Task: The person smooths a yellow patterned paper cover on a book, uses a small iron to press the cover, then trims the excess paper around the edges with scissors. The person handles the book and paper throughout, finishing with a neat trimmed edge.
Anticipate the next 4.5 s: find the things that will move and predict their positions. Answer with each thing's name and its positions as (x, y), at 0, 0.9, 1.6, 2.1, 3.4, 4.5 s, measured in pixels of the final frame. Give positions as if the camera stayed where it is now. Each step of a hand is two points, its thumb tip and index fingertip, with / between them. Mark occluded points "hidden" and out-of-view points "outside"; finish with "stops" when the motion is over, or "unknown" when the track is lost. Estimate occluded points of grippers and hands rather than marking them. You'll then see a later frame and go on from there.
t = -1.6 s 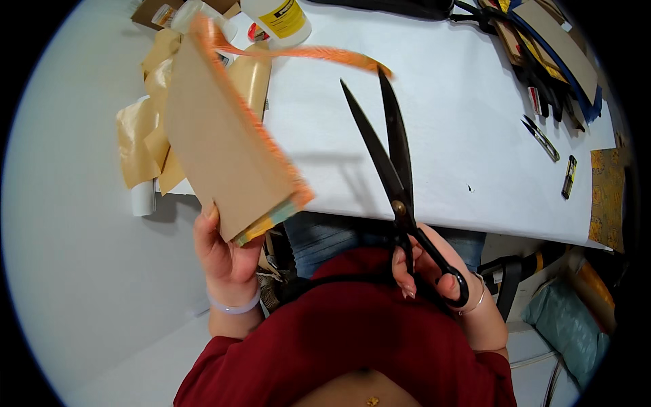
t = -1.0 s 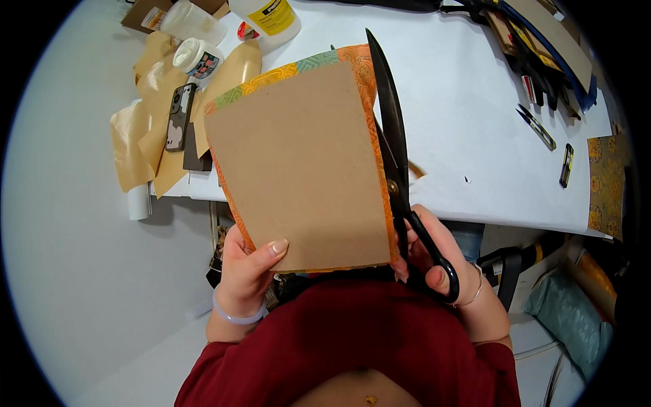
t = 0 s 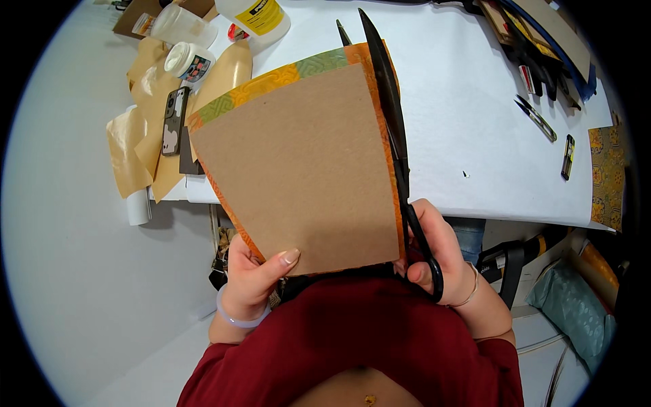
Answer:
cardboard book cover with patterned paper edges: (302, 166) (304, 165) (241, 152) (292, 172) (313, 179) (229, 155)
large black scissors: (401, 168) (399, 166) (407, 176) (385, 172) (411, 150) (405, 206)
left hand: (289, 251)/(287, 222) (289, 249)/(289, 210) (214, 221)/(215, 179) (268, 248)/(270, 213) (289, 256)/(291, 220) (197, 225)/(200, 194)
right hand: (410, 280)/(396, 230) (403, 265)/(396, 227) (459, 244)/(417, 232) (424, 263)/(393, 234) (414, 243)/(415, 217) (429, 293)/(420, 252)

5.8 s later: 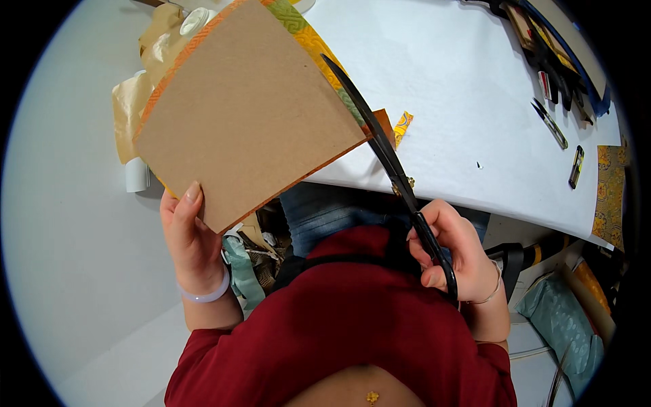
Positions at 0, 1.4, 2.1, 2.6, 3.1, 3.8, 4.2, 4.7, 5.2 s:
cardboard book cover with patterned paper edges: (247, 114) (242, 116) (225, 110) (247, 117) (259, 124) (261, 120) (261, 118) (260, 116) (270, 125)
large black scissors: (398, 179) (401, 183) (389, 197) (402, 194) (404, 187) (405, 177) (405, 175) (403, 172) (406, 186)
left hand: (187, 193)/(192, 154) (175, 203)/(185, 162) (167, 180)/(183, 149) (177, 197)/(190, 157) (185, 205)/(200, 164) (193, 209)/(201, 172) (194, 208)/(201, 172) (192, 208)/(200, 171) (188, 203)/(203, 163)
right hand: (414, 286)/(420, 237) (418, 298)/(420, 241) (429, 288)/(411, 244) (441, 293)/(417, 244) (438, 296)/(418, 240) (426, 292)/(419, 236) (415, 286)/(419, 236) (402, 275)/(418, 236) (448, 290)/(417, 241)

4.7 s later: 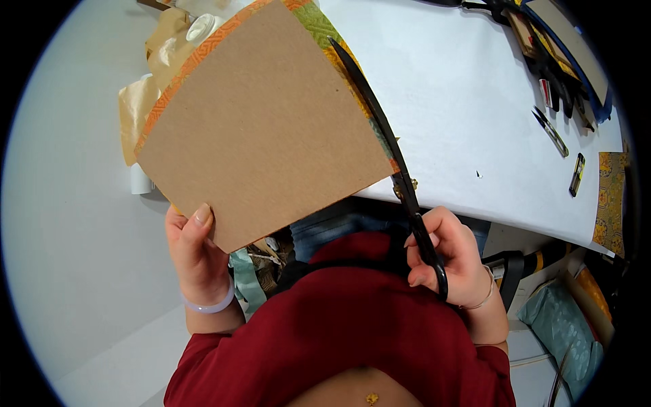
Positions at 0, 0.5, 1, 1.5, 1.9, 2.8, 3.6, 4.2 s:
cardboard book cover with patterned paper edges: (264, 125) (274, 133) (267, 126) (282, 138) (285, 137) (283, 134) (267, 119) (301, 151)
large black scissors: (403, 181) (405, 196) (405, 195) (411, 185) (412, 182) (411, 180) (394, 181) (413, 168)
yellow patterned paper strip: hidden hidden hidden hidden hidden hidden (342, 95) (421, 146)
left hand: (197, 213)/(205, 177) (193, 209)/(208, 170) (200, 203)/(213, 168) (203, 220)/(217, 183) (208, 219)/(220, 186) (201, 219)/(213, 182) (210, 182)/(228, 150) (242, 210)/(253, 187)
right hand: (400, 282)/(416, 244) (444, 297)/(415, 249) (447, 295)/(415, 248) (436, 296)/(420, 242) (420, 293)/(419, 241) (401, 279)/(417, 241) (452, 261)/(413, 245) (455, 260)/(418, 233)

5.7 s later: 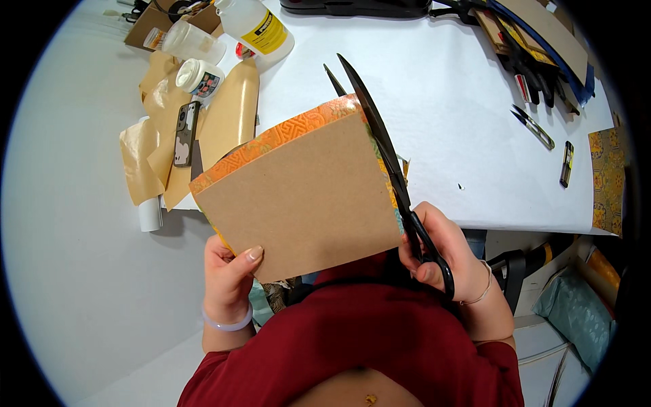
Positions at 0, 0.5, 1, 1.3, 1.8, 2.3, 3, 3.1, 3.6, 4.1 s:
cardboard book cover with patterned paper edges: (303, 190) (304, 189) (305, 187) (303, 190) (310, 223) (284, 204) (258, 162) (258, 161) (254, 161) (251, 162)
large black scissors: (400, 188) (399, 186) (397, 182) (408, 167) (556, 135) (453, 174) (389, 218) (388, 218) (384, 216) (383, 217)
yellow patterned paper strip: (406, 169) (405, 168) (402, 165) (397, 182) (456, 103) (435, 170) stops
left hand: (255, 249)/(260, 230) (256, 249)/(262, 231) (257, 246)/(264, 225) (252, 243)/(261, 216) (264, 242)/(281, 229) (280, 247)/(285, 228) (232, 208)/(223, 179) (231, 209)/(221, 178) (229, 212)/(216, 179) (223, 214)/(213, 181)
right hand: (406, 278)/(409, 240) (404, 274)/(410, 242) (396, 267)/(410, 240) (408, 246)/(418, 230) (565, 207)/(521, 183) (477, 250)/(451, 224) (413, 300)/(416, 265) (410, 300)/(416, 264) (408, 303)/(418, 262) (407, 306)/(418, 262)

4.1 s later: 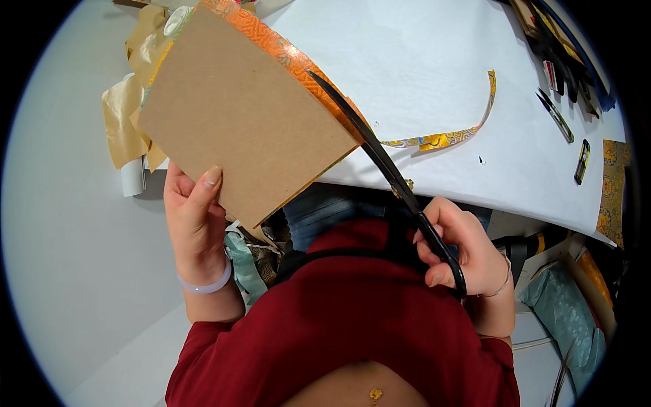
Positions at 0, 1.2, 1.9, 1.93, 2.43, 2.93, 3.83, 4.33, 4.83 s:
cardboard book cover with patterned paper edges: (244, 112) (244, 114) (238, 107) (238, 107) (257, 116) (260, 116) (253, 117) (249, 117) (272, 125)
left hand: (208, 172)/(198, 134) (200, 170)/(195, 130) (195, 158)/(197, 124) (196, 160)/(197, 125) (217, 177)/(205, 135) (223, 183)/(206, 139) (220, 185)/(199, 139) (203, 171)/(207, 131) (233, 191)/(223, 141)
right hand: (420, 288)/(431, 239) (434, 289)/(430, 239) (446, 283)/(423, 244) (447, 284)/(424, 244) (439, 290)/(429, 238) (428, 288)/(427, 236) (411, 274)/(427, 236) (440, 281)/(422, 236) (449, 290)/(423, 244)

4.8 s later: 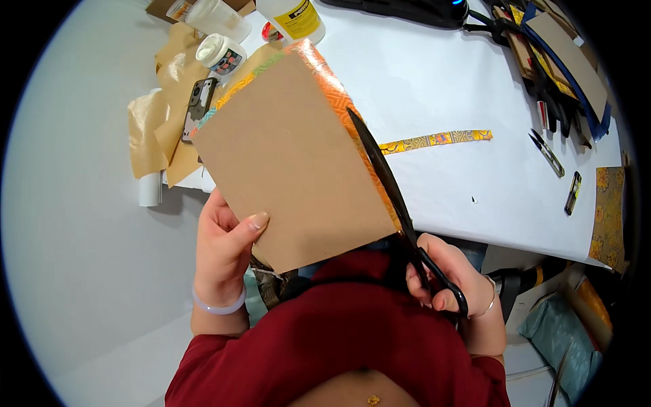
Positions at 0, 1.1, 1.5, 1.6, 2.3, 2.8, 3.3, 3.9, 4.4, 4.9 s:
cardboard book cover with patterned paper edges: (295, 163) (314, 171) (315, 169) (315, 169) (312, 166) (312, 167) (317, 181) (317, 176) (332, 190) (336, 187)
large black scissors: (405, 224) (410, 215) (413, 211) (414, 210) (412, 207) (410, 206) (403, 212) (408, 212) (420, 199) (420, 197)
left hand: (257, 216)/(250, 171) (281, 229)/(266, 184) (284, 231)/(268, 185) (284, 230)/(267, 184) (283, 230)/(266, 183) (283, 228)/(264, 183) (260, 218)/(274, 174) (278, 228)/(274, 181) (302, 247)/(295, 204) (306, 248)/(298, 204)
right hand: (437, 310)/(417, 273) (414, 307)/(422, 261) (415, 305)/(423, 258) (414, 304)/(423, 258) (407, 299)/(422, 259) (400, 288)/(423, 260) (437, 287)/(416, 264) (453, 291)/(413, 271) (437, 289)/(423, 255) (421, 288)/(425, 253)

